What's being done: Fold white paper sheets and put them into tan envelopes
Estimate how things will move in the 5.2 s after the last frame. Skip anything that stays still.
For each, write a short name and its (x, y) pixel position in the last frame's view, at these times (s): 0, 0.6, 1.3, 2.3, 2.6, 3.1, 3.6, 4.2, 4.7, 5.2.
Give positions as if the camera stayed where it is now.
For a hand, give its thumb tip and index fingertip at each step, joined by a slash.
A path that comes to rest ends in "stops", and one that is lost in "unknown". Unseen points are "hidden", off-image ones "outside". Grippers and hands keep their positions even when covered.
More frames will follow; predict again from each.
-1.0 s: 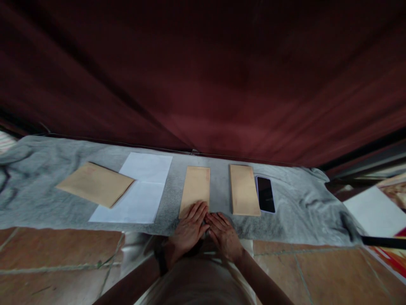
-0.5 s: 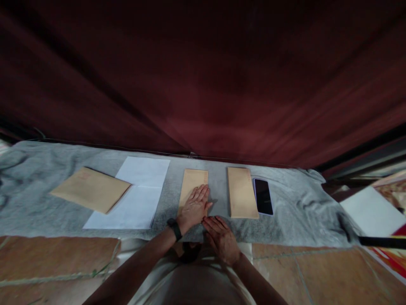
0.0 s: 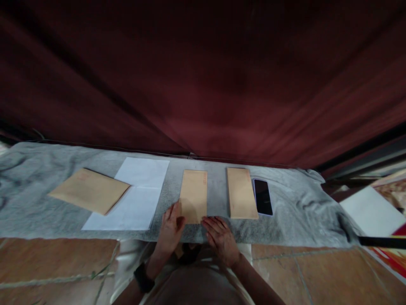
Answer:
left hand: (182, 216)/(180, 201) (183, 218)/(178, 200) (187, 216)/(184, 202) (210, 205)/(211, 191) (211, 194)/(211, 182) (205, 212)/(208, 199) (195, 231)/(197, 214) (187, 225)/(190, 204) (179, 205)/(187, 200) (184, 206)/(190, 201)
right hand: (208, 234)/(200, 222) (208, 232)/(200, 222) (208, 225)/(201, 211) (204, 232)/(198, 220) (205, 232)/(198, 219) (209, 233)/(199, 225) (212, 218)/(208, 211) (202, 215)/(202, 213) (201, 216)/(200, 210) (198, 221)/(201, 222)

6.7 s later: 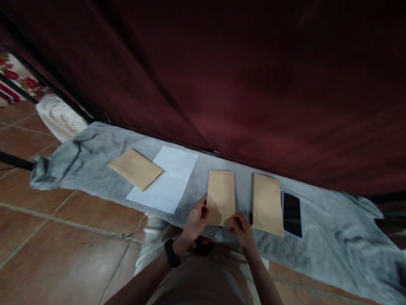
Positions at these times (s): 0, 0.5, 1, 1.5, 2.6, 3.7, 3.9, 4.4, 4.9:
tan envelope: (221, 197) (222, 196) (231, 190) (240, 187) (268, 200) stops
left hand: (210, 211)/(209, 197) (210, 214)/(209, 199) (214, 212)/(220, 202) (223, 211)/(227, 199) (256, 218)/(253, 201) (252, 219)/(256, 209) (252, 220)/(257, 207) (228, 216)/(238, 209) (186, 193)/(193, 183)
right hand: (232, 219)/(232, 216) (233, 219)/(232, 216) (236, 217)/(236, 216) (248, 217)/(247, 215) (289, 233)/(286, 229) (287, 233)/(282, 230) (286, 233)/(283, 231) (293, 240)/(293, 237) (214, 215)/(212, 204)

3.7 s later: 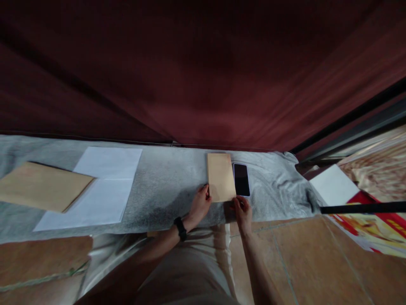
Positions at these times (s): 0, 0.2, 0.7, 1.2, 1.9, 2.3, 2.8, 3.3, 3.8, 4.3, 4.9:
white paper sheet: (100, 180) (100, 180) (100, 180) (100, 180) (100, 180) (98, 184) (117, 180) (167, 186) (170, 182) stops
left hand: (208, 198)/(212, 187) (208, 199)/(211, 186) (183, 204)/(192, 193) (128, 197)/(136, 184) (126, 206)/(116, 196) (119, 207)/(114, 196) (126, 202)/(131, 200) (165, 207)/(162, 195) (143, 205)/(146, 191) (141, 205)/(145, 192) (179, 182)/(180, 171)
right hand: (236, 199)/(234, 198) (235, 199)/(235, 198) (238, 203)/(240, 201) (167, 208)/(163, 199) (163, 200)/(157, 194) (163, 200)/(157, 194) (162, 188)/(158, 187) (181, 188)/(182, 186) (183, 184)/(186, 179) (183, 187)/(182, 176) (177, 192)/(178, 180)

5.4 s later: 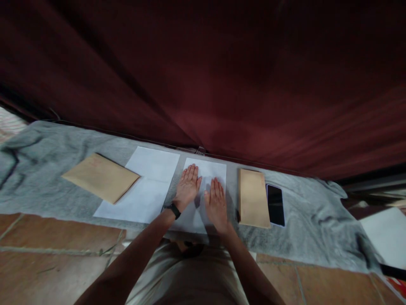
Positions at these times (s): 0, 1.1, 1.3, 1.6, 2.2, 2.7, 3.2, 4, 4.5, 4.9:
white paper sheet: (201, 191) (202, 193) (201, 192) (200, 192) (201, 193) (201, 194) (199, 200) (199, 208) (197, 199) (199, 192)
left hand: (200, 179)/(198, 167) (199, 189)/(198, 175) (199, 206)/(202, 192) (194, 211)/(193, 194) (196, 221)/(198, 205) (183, 229)/(193, 216) (174, 231)/(188, 225) (171, 220)/(184, 216) (173, 210)/(175, 206) (173, 201)/(174, 194)
right hand: (206, 193)/(211, 180) (212, 184)/(218, 173) (203, 199)/(206, 187) (209, 206)/(214, 192) (207, 217)/(210, 202) (208, 233)/(210, 215) (224, 236)/(213, 219) (220, 236)/(214, 223) (221, 217)/(217, 214) (222, 208)/(219, 204)

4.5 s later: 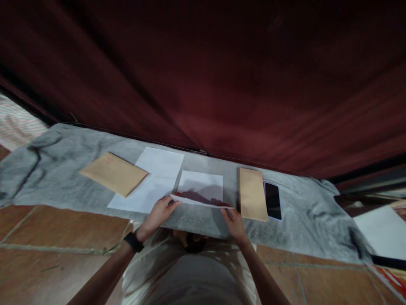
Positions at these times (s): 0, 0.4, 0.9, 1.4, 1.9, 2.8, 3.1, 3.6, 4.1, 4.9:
left hand: (179, 202)/(181, 200) (179, 195)/(179, 189) (179, 194)/(178, 186) (179, 194)/(180, 187) (180, 195)/(182, 188) (203, 190)/(204, 180) (204, 189)/(204, 179) (200, 190)/(202, 178) (196, 189)/(191, 177) (203, 193)/(205, 181)
right hand: (223, 210)/(219, 207) (223, 202)/(221, 199) (222, 200)/(225, 191) (222, 201)/(222, 193) (213, 195)/(213, 186) (203, 195)/(204, 183) (206, 194)/(206, 183) (204, 188)/(205, 178) (210, 191)/(217, 180) (206, 189)/(207, 180)

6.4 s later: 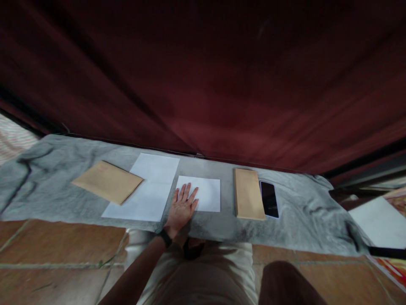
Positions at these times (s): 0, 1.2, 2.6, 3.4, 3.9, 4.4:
left hand: (194, 201)/(196, 189) (199, 193)/(199, 181) (192, 192)/(189, 180) (197, 192)/(194, 180) (206, 197)/(208, 185) (191, 185)/(194, 183)
right hand: (181, 238)/(181, 223) (208, 190)/(205, 184) (215, 241)/(199, 230) (209, 188)/(207, 183) (203, 197)/(188, 195) (195, 209)/(187, 208)

